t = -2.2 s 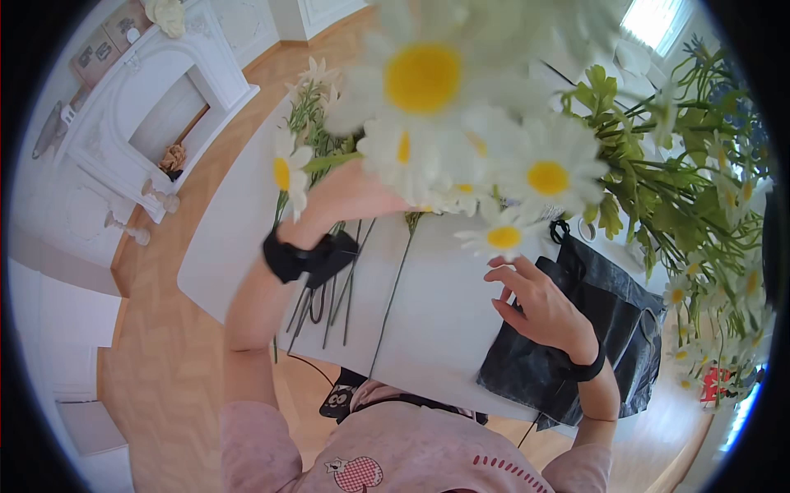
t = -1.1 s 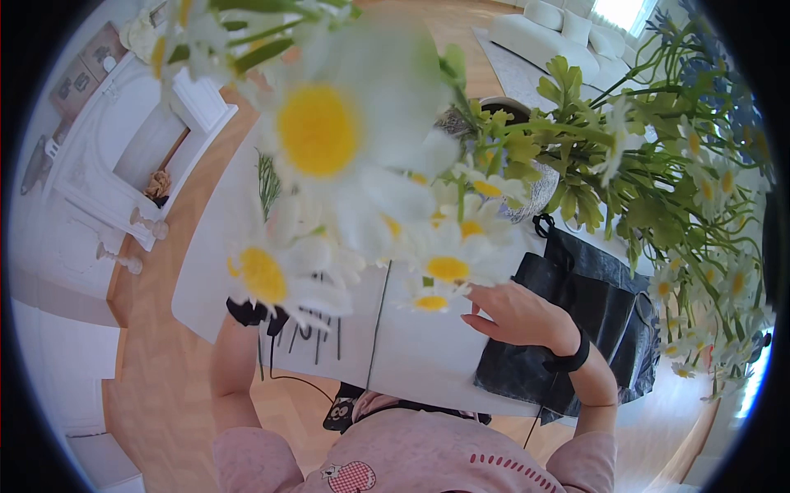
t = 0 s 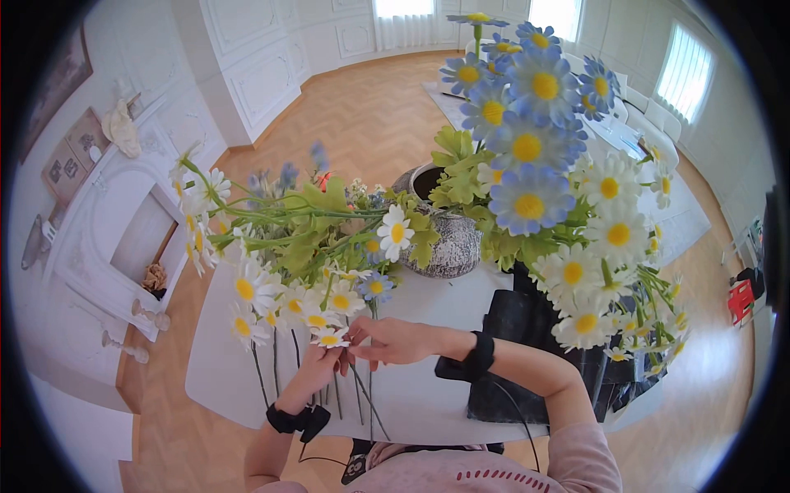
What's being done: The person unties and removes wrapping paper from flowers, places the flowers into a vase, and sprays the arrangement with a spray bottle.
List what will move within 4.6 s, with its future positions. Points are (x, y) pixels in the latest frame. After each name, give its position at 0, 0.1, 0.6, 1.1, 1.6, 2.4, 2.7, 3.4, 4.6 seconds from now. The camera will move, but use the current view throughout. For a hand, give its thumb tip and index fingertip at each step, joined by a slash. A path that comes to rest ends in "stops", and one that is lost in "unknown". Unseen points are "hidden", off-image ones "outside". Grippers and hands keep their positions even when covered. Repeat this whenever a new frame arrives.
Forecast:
blue daisy stem: (302, 228) (303, 230) (283, 327) (143, 267) (114, 247) (309, 147) (319, 161) (281, 221) (277, 266)
white and blue daisy bouquet: (481, 210) (481, 210) (481, 210) (481, 210) (481, 210) (481, 210) (462, 234) (460, 250) (456, 237)
left hand: (339, 338)/(349, 341) (348, 346)/(358, 348) (334, 374)/(335, 358) (181, 293)/(169, 273) (140, 241)/(126, 224) (251, 339)/(234, 322) (283, 241)/(270, 221) (307, 327)/(295, 308) (349, 339)/(343, 322)
right hand: (360, 354)/(356, 343) (348, 343)/(351, 336) (345, 369)/(345, 357) (383, 347)/(364, 309) (424, 359)/(407, 332) (423, 363)/(409, 340) (538, 388)/(535, 380) (522, 346)/(520, 334) (456, 232)/(454, 219)

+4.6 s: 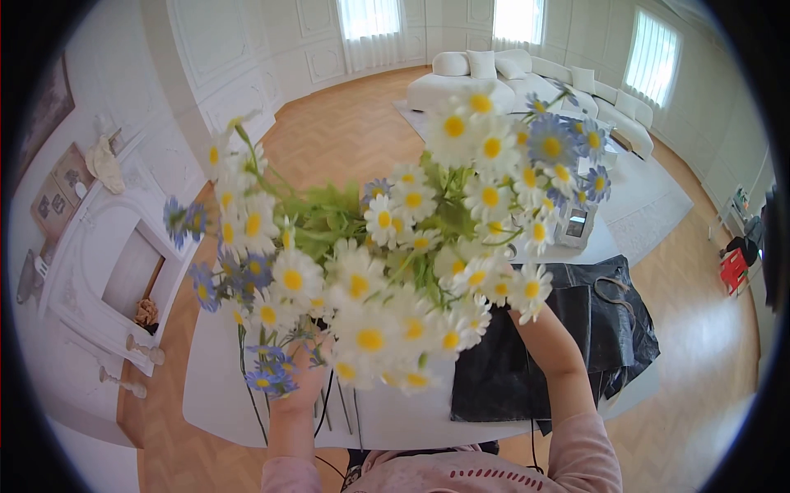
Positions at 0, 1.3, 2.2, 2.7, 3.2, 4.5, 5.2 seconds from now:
blue daisy stem: (247, 281) (294, 269) (359, 282) stops
blue daisy stem: hidden hidden (302, 300) (306, 298) (294, 288) (314, 280) (314, 280)
white daisy stem: hidden hidden hidden hidden (280, 296) (280, 296) (305, 277)
white daisy stem: hidden hidden hidden hidden (286, 296) (286, 296) (303, 282)
white and blue daisy bouquet: (407, 246) (412, 250) (414, 281) stops
left hand: (326, 350)/(319, 335) (312, 315)/(303, 307) (318, 337)/(312, 336) (338, 346)/(333, 349) (318, 341)/(303, 324) (267, 330)/(271, 332) (271, 333)/(274, 336)
right hand: (416, 243)/(414, 231) (401, 355)/(396, 346) (364, 358)/(359, 349) (331, 338)/(336, 336) (327, 324)/(328, 322) (301, 338)/(302, 328) (319, 318)/(326, 307)

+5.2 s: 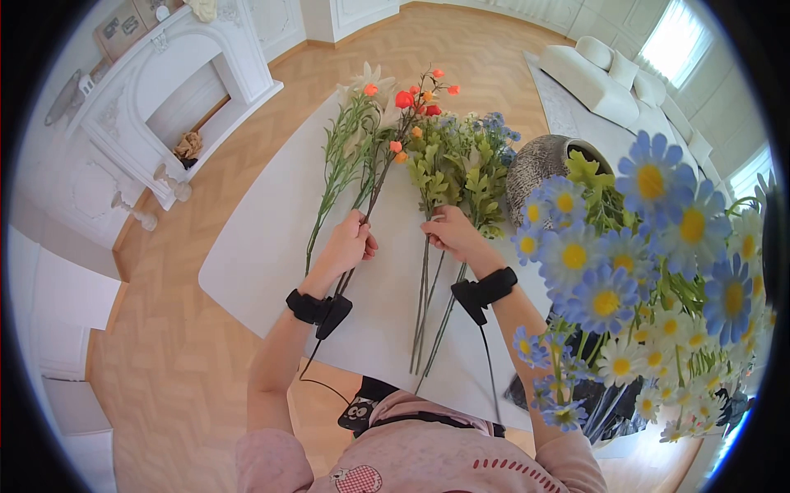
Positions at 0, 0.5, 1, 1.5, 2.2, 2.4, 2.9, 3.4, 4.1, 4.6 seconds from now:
red and orange flower branch: (390, 160) (389, 157) (390, 152) (383, 152) (409, 163) stops
white daisy stem: (438, 179) (457, 182) (459, 175) (443, 173) outside hidden (675, 28) hidden (739, 159) (675, 138)
white daisy stem: (426, 182) (444, 181) (445, 177) (434, 185) hidden hidden hidden hidden hidden hidden
left hand: (365, 224)/(367, 228) (364, 222)/(365, 225) (363, 217)/(367, 220) (364, 218)/(367, 218) (338, 113)/(350, 106) outside (653, 82)/(641, 80) (657, 239)/(650, 229) (651, 218)/(645, 201) (598, 170)/(587, 147)
right hand: (426, 230)/(435, 221) (497, 308)/(509, 305) (514, 341)/(521, 336) (510, 372)/(512, 365) (464, 334)/(461, 321) (484, 366)/(478, 355) (474, 365)/(489, 336) (483, 363)/(480, 336) (484, 387)/(480, 360) (450, 385)/(435, 348)

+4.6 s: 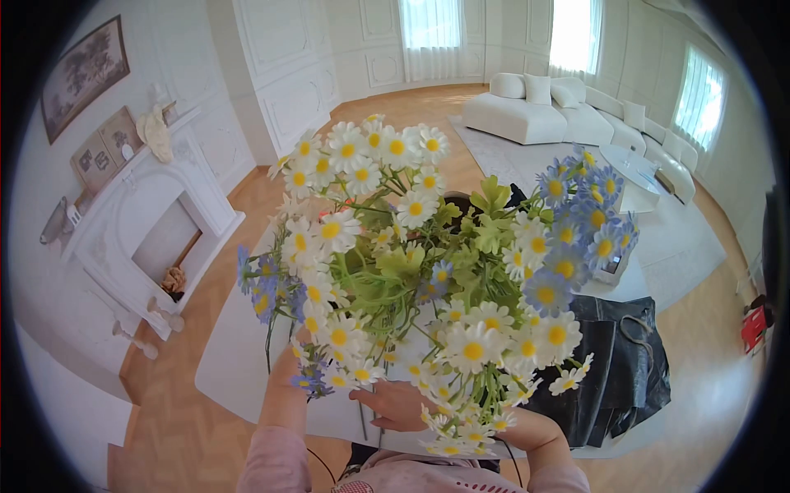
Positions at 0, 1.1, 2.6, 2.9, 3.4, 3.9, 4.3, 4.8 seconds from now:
blue daisy stem: (284, 296) (284, 296) (284, 296) (333, 390) (350, 198) (320, 246) (349, 281) (349, 281)
white daisy stem: (370, 179) (356, 191) (356, 191) (398, 176) (391, 159) (384, 139) hidden hidden
white and blue daisy bouquet: (438, 283) (438, 283) (419, 320) (417, 301) (453, 152) (435, 206) (428, 226) (447, 238)
left hand: (376, 227)/(368, 214) (301, 363)/(294, 360) (367, 302)/(367, 261) (439, 252)/(448, 234) (446, 229)/(439, 223) (409, 262)/(402, 240) (344, 307)/(341, 294) (346, 367)/(336, 362)
right hand: (380, 423)/(354, 395) (372, 390)/(377, 374) (449, 276)/(454, 265) (461, 245)/(466, 234) (463, 215)/(465, 203) (475, 263)/(479, 241) (471, 332)/(470, 307) (375, 369)/(374, 359)

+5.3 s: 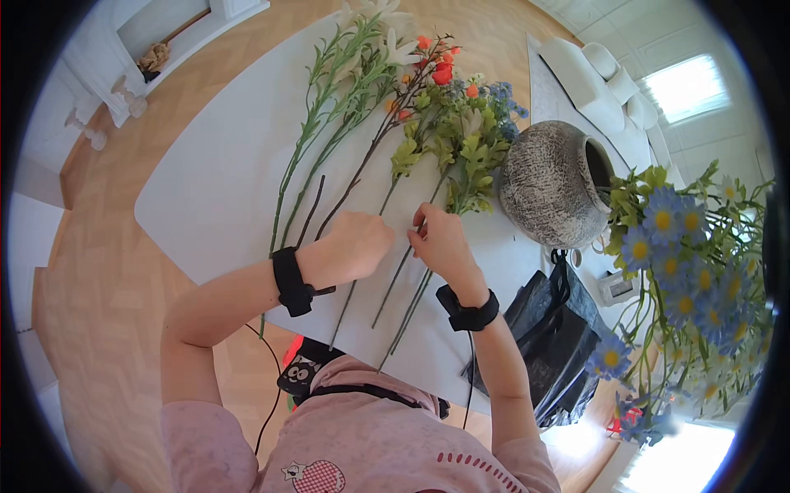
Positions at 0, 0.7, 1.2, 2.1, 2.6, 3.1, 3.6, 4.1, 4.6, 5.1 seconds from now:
red and orange flower branch: (393, 117) (393, 117) (396, 100) (389, 100) (395, 103) (401, 105) stops
white daisy stem: (407, 154) (425, 160) (450, 143) (526, 172) outside hidden (738, 125) (710, 122) (706, 103) (724, 124)
left hand: (365, 255)/(368, 245) (392, 258)/(387, 244) (353, 179)/(368, 142) (356, 176)/(371, 135) (415, 235)/(439, 161) unknown
right hand: (414, 233)/(419, 224) (409, 205)/(418, 211) (425, 184)/(422, 190) (464, 286)/(464, 297) (485, 322)/(496, 311) (495, 342)/(510, 325) (495, 333)/(513, 307) (465, 309)/(472, 287) (465, 310)/(471, 290) (443, 262)/(451, 252)

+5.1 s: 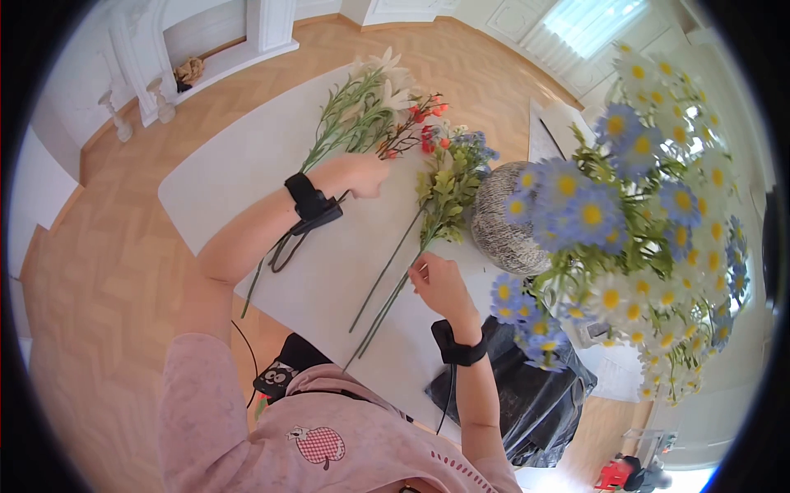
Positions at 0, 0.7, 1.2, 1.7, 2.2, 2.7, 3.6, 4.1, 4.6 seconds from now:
blue daisy stem: (447, 197) (459, 162) (434, 211) (451, 312) (404, 378) (616, 484) (680, 334) (674, 307) (681, 258)
left hand: (369, 190)/(357, 186) (383, 236)/(380, 231) (393, 256)/(402, 227) (395, 212)/(397, 202) (391, 230)/(412, 220) (525, 174)/(537, 169) (546, 152)/(551, 137) (541, 216)/(550, 203) (504, 240)/(510, 223)
right hand: (410, 274)/(418, 267) (422, 272)/(427, 268) (456, 352)/(458, 351) (485, 419)/(495, 418) (465, 458)/(466, 455) (614, 419)/(610, 412) (535, 349)/(541, 335) (590, 218)/(600, 198) (587, 215)/(595, 195)

